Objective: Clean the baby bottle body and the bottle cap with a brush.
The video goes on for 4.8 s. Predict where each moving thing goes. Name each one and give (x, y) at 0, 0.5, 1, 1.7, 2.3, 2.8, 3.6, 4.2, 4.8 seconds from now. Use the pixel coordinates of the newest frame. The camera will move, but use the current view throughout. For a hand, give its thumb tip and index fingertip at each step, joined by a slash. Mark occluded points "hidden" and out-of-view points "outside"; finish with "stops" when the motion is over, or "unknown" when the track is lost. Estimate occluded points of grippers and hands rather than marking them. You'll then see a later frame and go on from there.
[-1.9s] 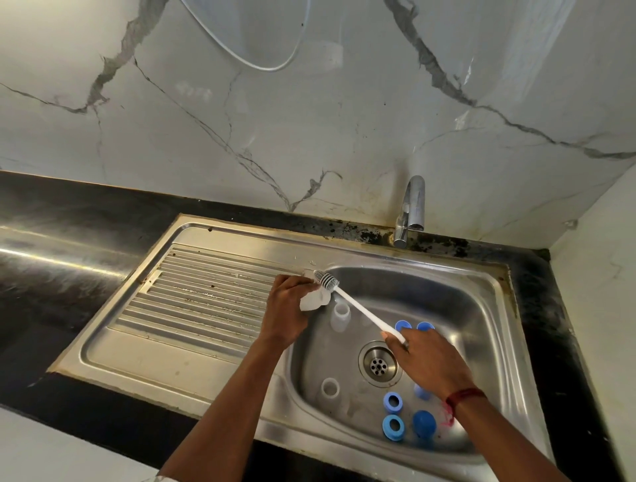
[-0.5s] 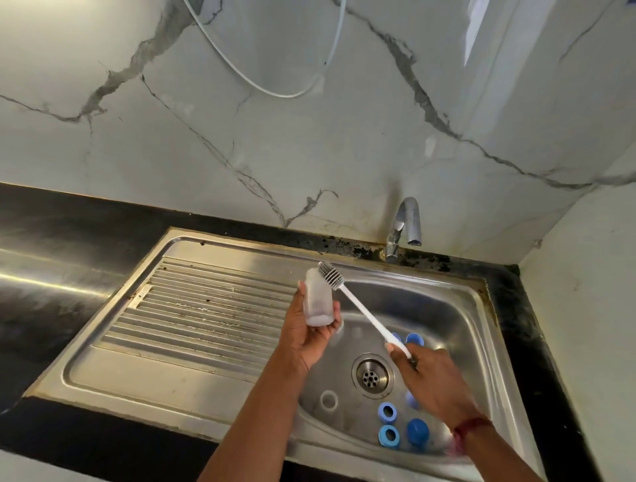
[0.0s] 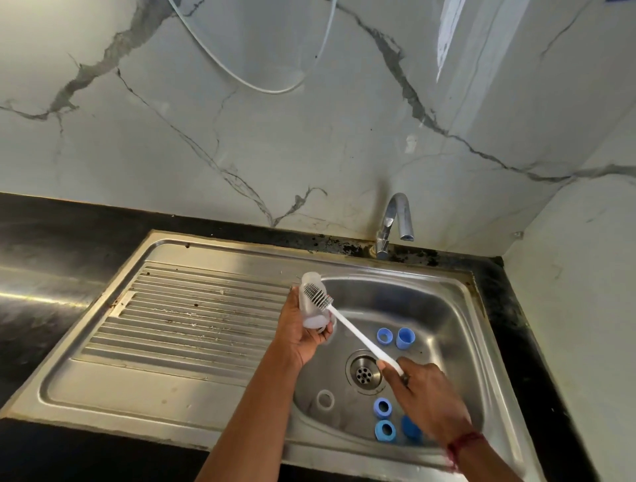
white bottle brush: (366, 341) (365, 337) (371, 319) (365, 316) (365, 317) (361, 344) (360, 355) (363, 318) (364, 354)
translucent baby bottle body: (313, 302) (297, 289) (306, 288) (306, 297) (304, 299) (296, 301) (292, 298) (308, 302) (293, 304)
left hand: (301, 286)/(320, 295) (288, 269)/(302, 278) (304, 267)/(312, 277) (307, 276)/(314, 285) (304, 277)/(315, 290) (287, 283)/(308, 294) (280, 277)/(306, 292) (303, 280)/(316, 287) (274, 279)/(304, 290)
right hand: (384, 361)/(402, 383) (382, 354)/(402, 378) (384, 335)/(395, 356) (382, 332)/(394, 354) (382, 333)/(395, 356) (383, 359)/(407, 377) (387, 370)/(410, 385) (379, 337)/(391, 363) (384, 372)/(405, 393)

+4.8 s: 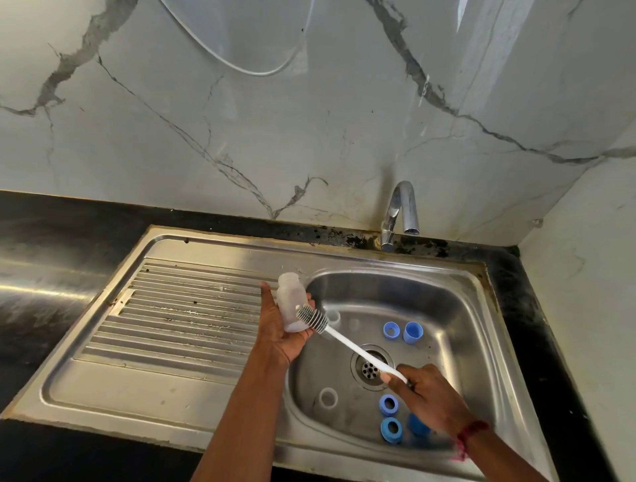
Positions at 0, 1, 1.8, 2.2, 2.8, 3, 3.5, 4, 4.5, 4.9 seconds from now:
white bottle brush: (366, 355) (404, 329) (393, 327) (405, 323) (428, 334) (424, 329) (412, 323) (414, 325) (378, 335) (374, 338)
translucent baby bottle body: (292, 302) (329, 336) (325, 350) (331, 348) (325, 350) stops
clear bottle nipple: hidden hidden (359, 398) (359, 398) hidden hidden hidden (384, 346) (321, 279) (315, 284)
left hand: (271, 277)/(303, 287) (348, 343)/(333, 328) (334, 356)/(331, 336) (343, 358)/(325, 326) (356, 386)/(359, 371) (357, 386)/(358, 373) (361, 374)/(362, 373) (383, 347)/(384, 344) (316, 277)/(321, 282) (315, 274)/(316, 278)
right hand: (387, 375)/(409, 396) (407, 352)/(408, 379) (393, 339)/(395, 364) (404, 338)/(407, 365) (426, 350)/(430, 376) (422, 345)/(427, 371) (412, 337)/(417, 362) (412, 341)/(420, 366) (391, 352)/(401, 378) (383, 355)/(397, 374)

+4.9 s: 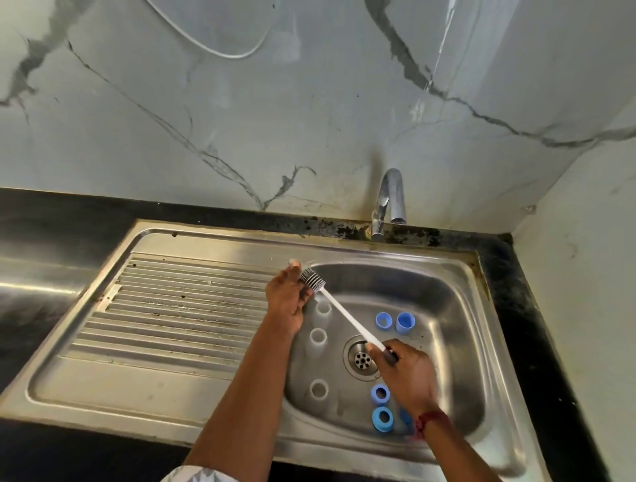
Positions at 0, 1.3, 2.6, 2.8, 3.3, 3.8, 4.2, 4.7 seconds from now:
white bottle brush: (362, 330) (357, 337) (349, 326) (358, 324) (365, 330) stops
clear bottle nipple: (301, 276) (301, 268) (286, 263) (279, 268) (300, 282) (305, 288) (299, 284) (301, 282)
left hand: (302, 267)/(304, 270) (303, 267)/(309, 266) (285, 256)/(290, 256) (277, 258)/(280, 259) (291, 270)/(308, 278) (303, 284)/(312, 287) (295, 278)/(290, 284) (305, 281)/(307, 283)
right hand: (371, 347)/(384, 366) (355, 350)/(363, 351) (359, 328)/(362, 355) (361, 337)/(370, 343) (381, 342)/(384, 352) (384, 345)/(384, 345) (385, 348)/(387, 351) (387, 345)/(387, 350)

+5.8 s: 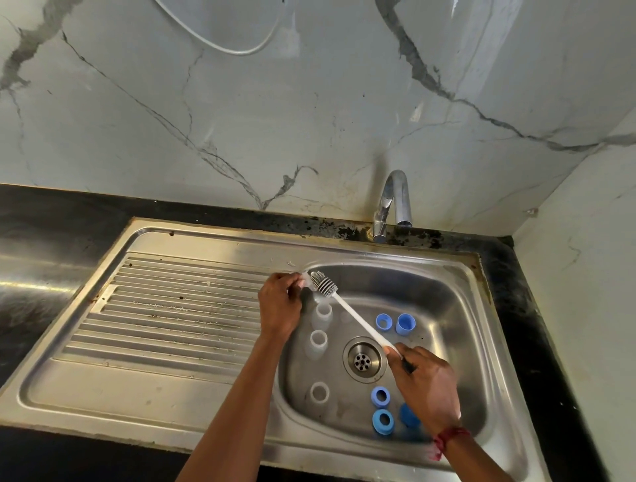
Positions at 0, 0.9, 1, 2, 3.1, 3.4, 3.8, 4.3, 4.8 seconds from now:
white bottle brush: (372, 331) (369, 330) (367, 330) (368, 347) (378, 335) (363, 335) (357, 338) (365, 358) (400, 355)
clear bottle nipple: (308, 281) (304, 278) (306, 275) (308, 281) (305, 290) (305, 283) (306, 287) (331, 318) (348, 343)
left hand: (295, 284)/(297, 275) (295, 278)/(299, 274) (295, 278)/(297, 276) (300, 286)/(298, 273) (293, 294)/(295, 285) (310, 294)/(312, 283) (307, 297)/(306, 290) (322, 323)/(325, 315) (343, 343)/(348, 344)
right hand: (389, 352)/(395, 366) (384, 344)/(398, 374) (378, 343)/(384, 373) (371, 365)/(392, 383) (385, 353)/(409, 375) (369, 350)/(394, 376) (359, 352)/(381, 386) (366, 366)/(380, 401) (397, 364)/(405, 395)

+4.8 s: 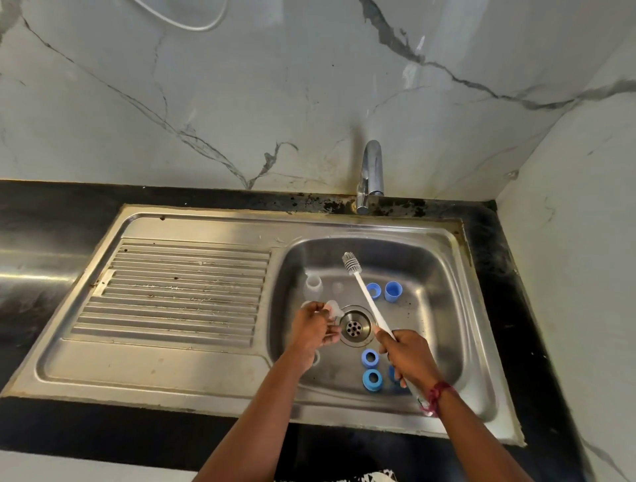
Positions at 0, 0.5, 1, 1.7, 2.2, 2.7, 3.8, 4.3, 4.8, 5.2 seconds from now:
white bottle brush: (379, 318) (384, 307) (391, 310) (392, 309) (401, 310) (402, 320) (390, 314) (379, 315) (370, 312) (352, 308)
clear bottle nipple: (333, 310) hidden hidden hidden hidden (335, 364) hidden hidden hidden hidden
periwinkle blue bottle cap ring: (370, 358) (370, 358) (370, 358) (370, 358) (370, 358) (375, 358) (327, 279) (303, 270) (298, 275) (288, 263)
left hand: (328, 311)/(333, 311) (353, 321)/(334, 309) (336, 317)/(336, 317) (336, 313)/(335, 314) (358, 331)/(355, 328) (382, 354)/(368, 351) (326, 274)/(335, 282) (297, 261)/(310, 268) (290, 263)/(302, 272) (280, 248)/(292, 256)
right hand: (376, 325)/(383, 353) (380, 313)/(388, 337) (388, 316)/(397, 338) (392, 316)/(397, 336) (397, 317)/(403, 337) (397, 325)/(402, 344) (400, 326)/(405, 347) (385, 338)/(394, 327) (388, 330)/(393, 318) (358, 320)/(372, 319)

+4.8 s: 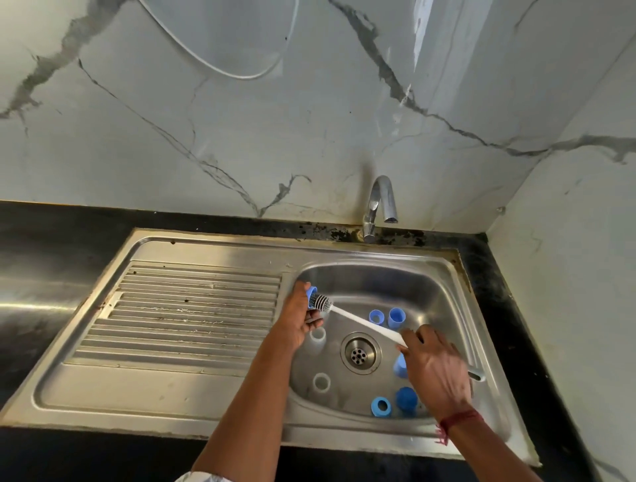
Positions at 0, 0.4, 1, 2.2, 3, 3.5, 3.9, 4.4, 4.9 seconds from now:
white bottle brush: (386, 332) (368, 328) (366, 320) (370, 322) (362, 330) (363, 333) (355, 341) (358, 321) (367, 321)
periwinkle blue bottle cap ring: (312, 297) (302, 284) (302, 281) (306, 277) (305, 277) (304, 282) (301, 282) (301, 286) (304, 282)
left hand: (307, 284)/(318, 293) (298, 270)/(308, 279) (295, 273)/(301, 277) (299, 272)/(304, 275) (298, 276)/(304, 273) (296, 281)/(302, 276) (293, 273)/(296, 276) (293, 283)/(291, 278) (301, 282)/(295, 271)
right hand: (404, 349)/(407, 337) (375, 340)/(387, 339) (378, 331)/(382, 330) (374, 336)/(385, 337) (363, 340)/(382, 353) (365, 342)/(383, 365) (355, 346)/(375, 366) (370, 328)/(388, 353) (377, 329)/(396, 353)

